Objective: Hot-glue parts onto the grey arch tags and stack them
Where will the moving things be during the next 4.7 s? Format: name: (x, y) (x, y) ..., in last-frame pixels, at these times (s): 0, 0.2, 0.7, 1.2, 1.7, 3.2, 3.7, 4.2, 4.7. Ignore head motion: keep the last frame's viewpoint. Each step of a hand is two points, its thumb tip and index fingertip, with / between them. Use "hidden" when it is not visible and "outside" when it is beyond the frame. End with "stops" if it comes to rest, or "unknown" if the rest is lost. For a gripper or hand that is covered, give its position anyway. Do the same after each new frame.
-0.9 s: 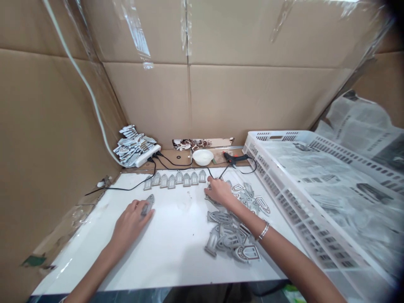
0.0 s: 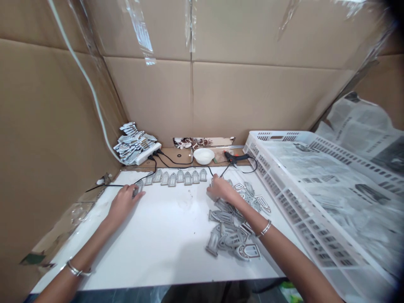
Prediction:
grey arch tag: (211, 183) (211, 179) (209, 173) (209, 178) stops
grey arch tag: hidden hidden hidden hidden hidden (181, 194) (135, 201) (131, 199) (132, 198)
grey arch tag: hidden hidden hidden hidden hidden hidden hidden (178, 197) (144, 193)
left hand: (142, 191)/(139, 190) (140, 190)/(137, 188) (143, 184)/(140, 182) (157, 181)/(156, 180) (203, 200)/(207, 196) (181, 196)/(179, 194) (137, 202)/(135, 200) stops
right hand: (212, 190)/(213, 181) (215, 182)/(214, 178) (214, 174)/(211, 174) (221, 174)/(217, 170) (237, 180)/(236, 180) (218, 197)/(222, 197) (203, 204)/(201, 202) (182, 210)/(177, 212) (147, 205)/(141, 204)

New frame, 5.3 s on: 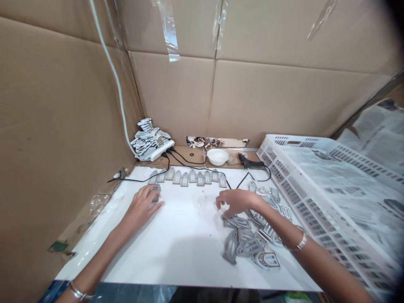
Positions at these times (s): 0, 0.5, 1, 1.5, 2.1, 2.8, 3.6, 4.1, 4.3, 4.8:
grey arch tag: (231, 248) (231, 241) (173, 208) (165, 190) stops
grey arch tag: hidden (224, 205) (191, 205) (177, 199) (176, 194) stops
grey arch tag: hidden hidden hidden hidden hidden (191, 204) (190, 194) (187, 192) stops
grey arch tag: hidden hidden hidden hidden hidden (201, 214) (201, 203) (197, 193) (196, 191) (193, 190)
grey arch tag: hidden hidden hidden hidden hidden (222, 221) (213, 207) (208, 199) (208, 200) (204, 195)
left hand: (163, 202)/(161, 200) (229, 275)/(232, 266) (175, 221)/(178, 221) (166, 198)/(170, 196) (248, 274)/(249, 263) (191, 210)/(195, 211) (188, 214)/(199, 211) (196, 203)/(200, 203) (195, 202)/(198, 202) (195, 202)/(197, 200)
right hand: (225, 217)/(218, 209) (226, 212)/(223, 204) (190, 204)/(193, 197) (181, 202)/(179, 200) (232, 226)/(227, 212) (220, 209)/(221, 205) (208, 198)/(205, 197) (214, 205)/(207, 202) (215, 201)/(204, 197) (206, 199)/(209, 204)

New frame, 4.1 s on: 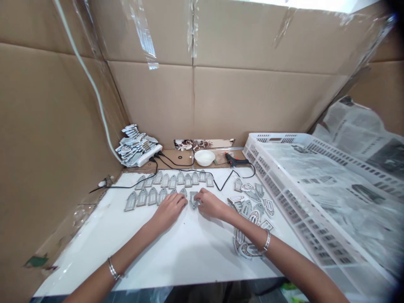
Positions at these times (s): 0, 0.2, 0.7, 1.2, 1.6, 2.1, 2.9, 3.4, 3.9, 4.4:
grey arch tag: hidden hidden hidden hidden (243, 228) (211, 222) (204, 195) stops
grey arch tag: hidden hidden hidden hidden hidden (218, 208) (218, 198) (210, 193) (214, 192) (214, 192)
left hand: (183, 204)/(187, 204) (182, 203)/(186, 202) (182, 203)/(185, 201) (196, 215)/(200, 212) (246, 255)/(249, 249) (206, 219)/(205, 216) (205, 203)/(205, 202) (198, 200)/(201, 199) (210, 206)/(213, 202) (209, 204)/(212, 196)
right hand: (201, 205)/(194, 202) (201, 200)/(191, 198) (193, 199)/(196, 204) (228, 201)/(220, 206) (248, 229)/(233, 229) (225, 210)/(225, 213) (220, 204)/(214, 204) (215, 196)/(209, 197) (233, 199)/(230, 195) (237, 204)/(228, 197)

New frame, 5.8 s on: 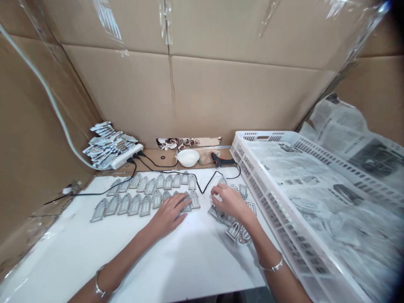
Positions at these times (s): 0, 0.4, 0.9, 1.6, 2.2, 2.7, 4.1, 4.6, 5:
grey arch tag: hidden (221, 208) (217, 199) (206, 201) stops
grey arch tag: hidden hidden hidden hidden (226, 201) (217, 199) stops
grey arch tag: hidden (215, 213) (213, 216) (166, 223) (166, 220) (176, 230) (103, 230) (106, 228) (105, 226)
grey arch tag: hidden hidden hidden hidden hidden hidden (173, 235) (116, 233) (117, 230)
left hand: (185, 212)/(191, 203) (189, 216)/(195, 205) (210, 225)/(214, 221) (165, 237)/(167, 235) (169, 232)/(168, 232) (177, 245)/(177, 249) (101, 248)/(104, 239) (100, 246)/(107, 236) (113, 251)/(119, 237)
right hand: (215, 199)/(211, 198) (222, 215)/(217, 206) (221, 206)/(212, 199) (219, 204)/(212, 208) (223, 209)/(221, 202) (218, 192)/(216, 191) (186, 229)/(183, 231) (136, 232)/(132, 235) (201, 206)/(192, 207)

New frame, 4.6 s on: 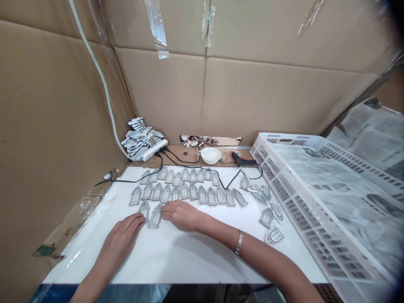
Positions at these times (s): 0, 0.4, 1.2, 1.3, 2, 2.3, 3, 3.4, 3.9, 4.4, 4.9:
grey arch tag: hidden hidden (197, 215) (187, 215) (177, 218) (172, 213) stops
grey arch tag: (266, 217) (266, 217) (266, 217) (266, 217) (217, 222) (184, 216) (190, 215) stops
grey arch tag: hidden hidden hidden hidden hidden hidden hidden (239, 197) (200, 222) (194, 218) (194, 215)
grey arch tag: hidden hidden hidden hidden hidden hidden hidden hidden hidden (252, 189) (237, 228)
left hand: (140, 226)/(144, 218) (151, 232)/(154, 220) (188, 231)/(193, 221) (189, 231)/(194, 222) (181, 232)/(183, 235) (172, 229)/(174, 230) (188, 228)/(191, 228) (183, 227)/(188, 225) (191, 234)/(196, 223) (189, 230)/(190, 223) (188, 226)/(190, 217)
right hand: (168, 218)/(164, 220) (230, 201)/(220, 201) (206, 224)/(202, 220) (194, 225)/(193, 219) (209, 246)/(208, 237) (184, 244)/(179, 230) (257, 186)/(254, 182) (238, 190)/(235, 190) (222, 190)/(219, 191) (255, 194)/(253, 196) (247, 237)/(246, 242)

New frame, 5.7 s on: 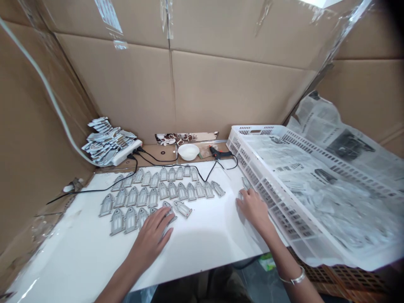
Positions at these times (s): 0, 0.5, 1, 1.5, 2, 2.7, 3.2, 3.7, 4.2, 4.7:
grey arch tag: (242, 196) (215, 214) (205, 211) (205, 211) (205, 209) (195, 210) stops
grey arch tag: hidden hidden hidden (239, 212) (241, 218) (210, 209) stops
grey arch tag: hidden (259, 200) (259, 200) (259, 200) (259, 200) (255, 195) (241, 205) (240, 203) (245, 199) (221, 206)
left hand: (170, 228)/(175, 215) (177, 232)/(182, 216) (183, 231)/(188, 221) (182, 231)/(187, 222) (206, 238)/(210, 219) (193, 226)/(198, 218) stops
right hand: (240, 198)/(240, 195) (210, 220)/(221, 228) (244, 189)/(245, 186) (233, 192)/(239, 200) (250, 223)/(238, 215) (249, 196)/(249, 194) (236, 204)/(237, 206) (241, 202)/(240, 205) (245, 205)/(240, 198) (226, 206)/(223, 203)

